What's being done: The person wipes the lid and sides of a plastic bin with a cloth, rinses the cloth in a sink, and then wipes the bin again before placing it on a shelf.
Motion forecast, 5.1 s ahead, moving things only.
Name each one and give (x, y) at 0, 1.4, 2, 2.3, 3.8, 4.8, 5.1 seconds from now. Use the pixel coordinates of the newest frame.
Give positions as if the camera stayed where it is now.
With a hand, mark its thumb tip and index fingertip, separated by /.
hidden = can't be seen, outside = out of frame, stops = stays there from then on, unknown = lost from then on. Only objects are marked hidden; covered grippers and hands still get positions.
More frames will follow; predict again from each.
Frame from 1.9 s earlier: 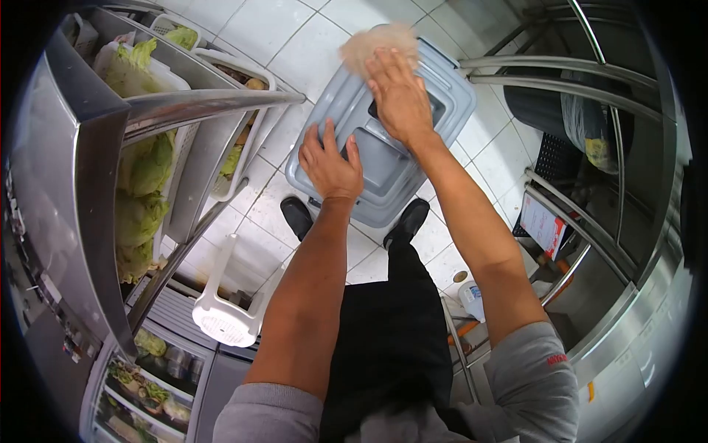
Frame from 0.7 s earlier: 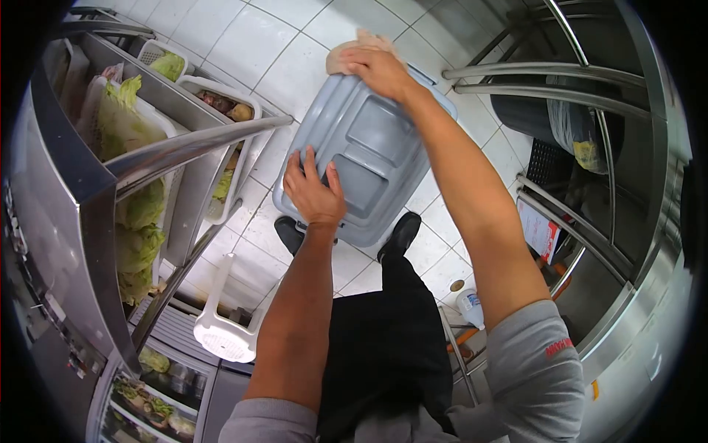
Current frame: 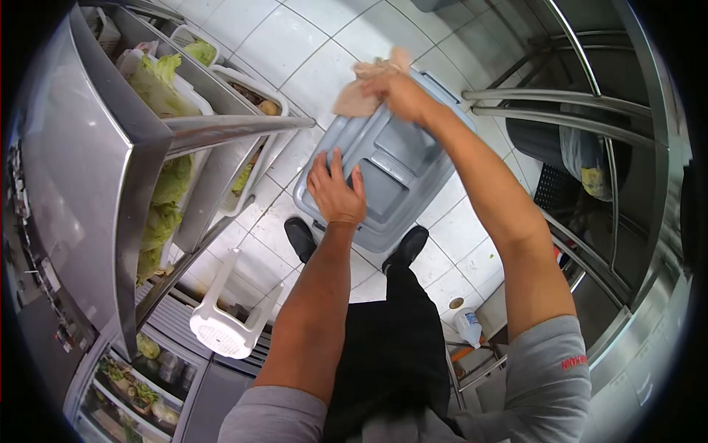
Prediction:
gray lidded plastic bin: (387, 158) (400, 164) (403, 167) (401, 164) (374, 170) (381, 176) (382, 184)
beige wiping cloth: (371, 83) (465, 136) (447, 176) (407, 66) (312, 176) (348, 179) (366, 183)
left hand: (356, 169)/(337, 149) (358, 168)/(341, 152) (363, 165)/(340, 152) (361, 164)/(338, 150) (254, 215)/(253, 204) (342, 176)/(340, 156) (348, 187)/(338, 163)
right hand: (375, 89)/(365, 89) (464, 139)/(465, 137) (442, 184)/(443, 184) (408, 78)/(409, 78) (332, 166)/(329, 161) (360, 195)/(358, 189) (361, 200)/(364, 196)

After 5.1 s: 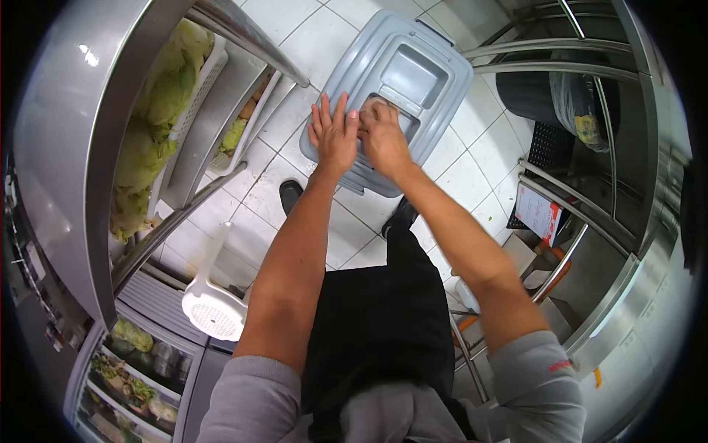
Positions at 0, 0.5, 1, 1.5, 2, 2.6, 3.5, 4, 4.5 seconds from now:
gray lidded plastic bin: (393, 103) (394, 105) (391, 107) (396, 106) (407, 102) (398, 109) (403, 106) (419, 97) (416, 87)
beige wiping cloth: (374, 109) (361, 81) (353, 125) (423, 60) (413, 85) (393, 153) (415, 136) (418, 177) (453, 38)
left hand: (355, 113)/(343, 94) (353, 122)/(341, 102) (297, 111)/(314, 99) (374, 88)/(351, 72) (377, 94)/(360, 70) (376, 94)/(356, 69) (379, 92)/(359, 71) stops
right hand: (369, 126)/(372, 122) (377, 99)/(376, 92) (350, 152)/(345, 141) (431, 88)/(425, 74) (432, 96)/(421, 87) (417, 175)/(411, 163) (428, 145)/(427, 138) (410, 190)/(413, 178) (445, 43)/(438, 42)

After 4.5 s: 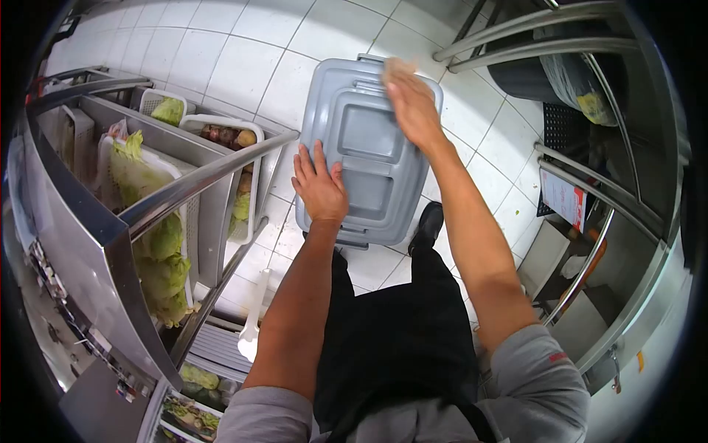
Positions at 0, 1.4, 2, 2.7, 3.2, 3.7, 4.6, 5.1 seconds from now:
gray lidded plastic bin: (367, 157) (356, 155) (358, 157) (376, 151) (376, 148) (370, 149) (372, 148) (387, 142)
beige wiping cloth: (398, 73) (438, 104) (430, 89) (434, 107) (480, 153) (399, 67) (450, 199) (468, 183)
left hand: (336, 164)/(316, 144) (349, 163)/(303, 145) (349, 170)/(311, 166) (397, 163)/(388, 140) (383, 162)/(380, 127) (383, 163)/(379, 126) (383, 163)/(379, 126) (412, 148)/(393, 136)
right hand: (389, 88)/(387, 82) (422, 149)/(428, 126) (409, 89)/(411, 66) (422, 127)/(416, 106) (483, 141)/(475, 141) (407, 86)/(405, 67) (438, 209)/(444, 190) (459, 182)/(475, 170)

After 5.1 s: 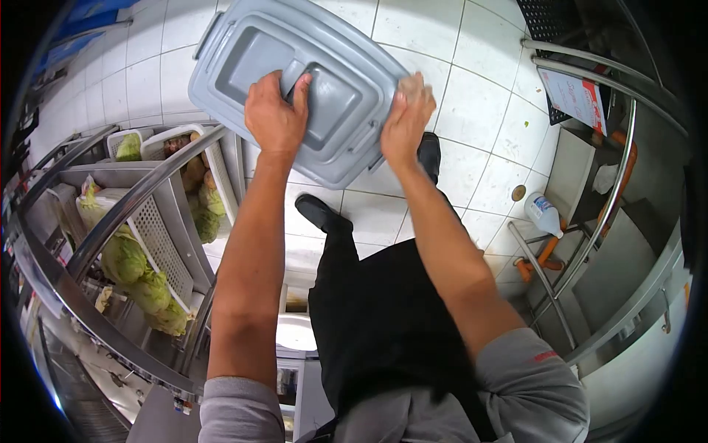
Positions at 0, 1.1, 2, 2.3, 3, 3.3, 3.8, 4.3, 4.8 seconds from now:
gray lidded plastic bin: (301, 84) (297, 64) (287, 71) (287, 71) (296, 62) (296, 65) (302, 130) (300, 145) (311, 143)
beige wiping cloth: (412, 92) (379, 74) (254, 106) (206, 139) (411, 43) (408, 28) (443, 133) (267, 40) (302, 8)
left hand: (308, 77)/(281, 74) (289, 49)/(260, 42) (277, 265)/(271, 257) (217, 190)/(203, 177) (242, 80)/(200, 83) (235, 84)/(204, 80) (249, 119)/(241, 76) (268, 119)/(219, 102) (277, 116)/(243, 92)
right hand: (397, 95)/(416, 73) (397, 68)/(384, 45) (267, 124)/(238, 115) (227, 164)/(207, 159) (422, 52)/(425, 26) (403, 24)/(402, 15) (453, 121)/(440, 107) (262, 48)/(271, 44) outside

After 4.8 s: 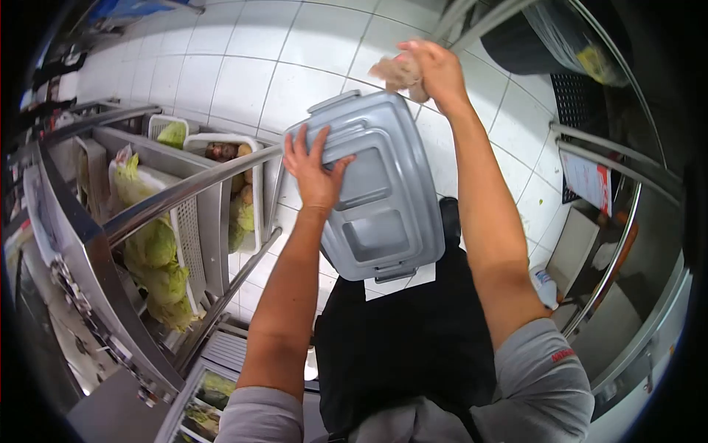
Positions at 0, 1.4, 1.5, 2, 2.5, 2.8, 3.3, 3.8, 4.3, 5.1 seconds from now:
gray lidded plastic bin: (368, 190) (398, 158) (400, 156) (401, 148) (402, 148) (407, 150) (387, 159) (368, 155) (364, 153) (347, 148)
beige wiping cloth: (399, 73) (410, 125) (416, 174) (394, 119) (425, 146) (403, 138) (396, 112) (388, 112) (410, 172) (407, 183)
left hand: (350, 160)/(327, 129) (358, 143)/(334, 104) (360, 142)/(338, 102) (365, 143)/(328, 104) (365, 145)/(331, 105) (355, 139)/(349, 106) (334, 123)/(317, 96) (301, 122)/(286, 98) (303, 109)/(282, 93) (281, 97)/(260, 84)
right hand: (407, 47)/(394, 50) (400, 127)/(393, 121) (413, 174)/(409, 163) (383, 116)/(380, 116) (412, 160)/(410, 140) (400, 137)/(395, 132) (398, 131)/(386, 122) (377, 115)/(370, 110) (412, 166)/(405, 161) (412, 184)/(409, 173)

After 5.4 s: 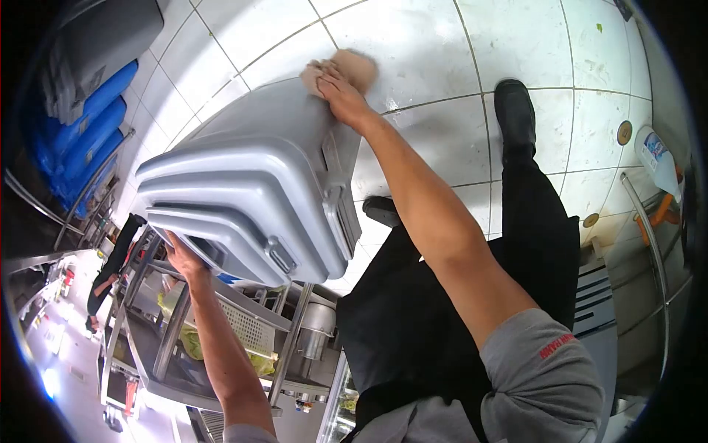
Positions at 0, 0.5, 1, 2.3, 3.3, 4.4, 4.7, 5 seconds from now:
gray lidded plastic bin: (257, 183) (261, 178) (266, 178) (285, 167) (275, 166) (265, 158) (268, 165) (272, 157)
beige wiping cloth: (344, 72) (333, 109) (369, 78) (377, 66) (396, 86) (390, 145) (374, 51) (400, 185)
left hand: (164, 228)/(170, 225) (167, 231)/(179, 230) (167, 239)/(180, 226) (212, 264)/(220, 253) (208, 265)/(215, 241) (227, 263)/(245, 240) (216, 284)/(215, 262) (222, 258)/(212, 244)
right hand: (322, 82)/(314, 74) (325, 152)/(304, 128) (358, 103)/(357, 103) (355, 73)/(337, 59) (378, 95)/(375, 86) (377, 164)/(375, 140) (369, 63)/(360, 40) (376, 197)/(379, 163)

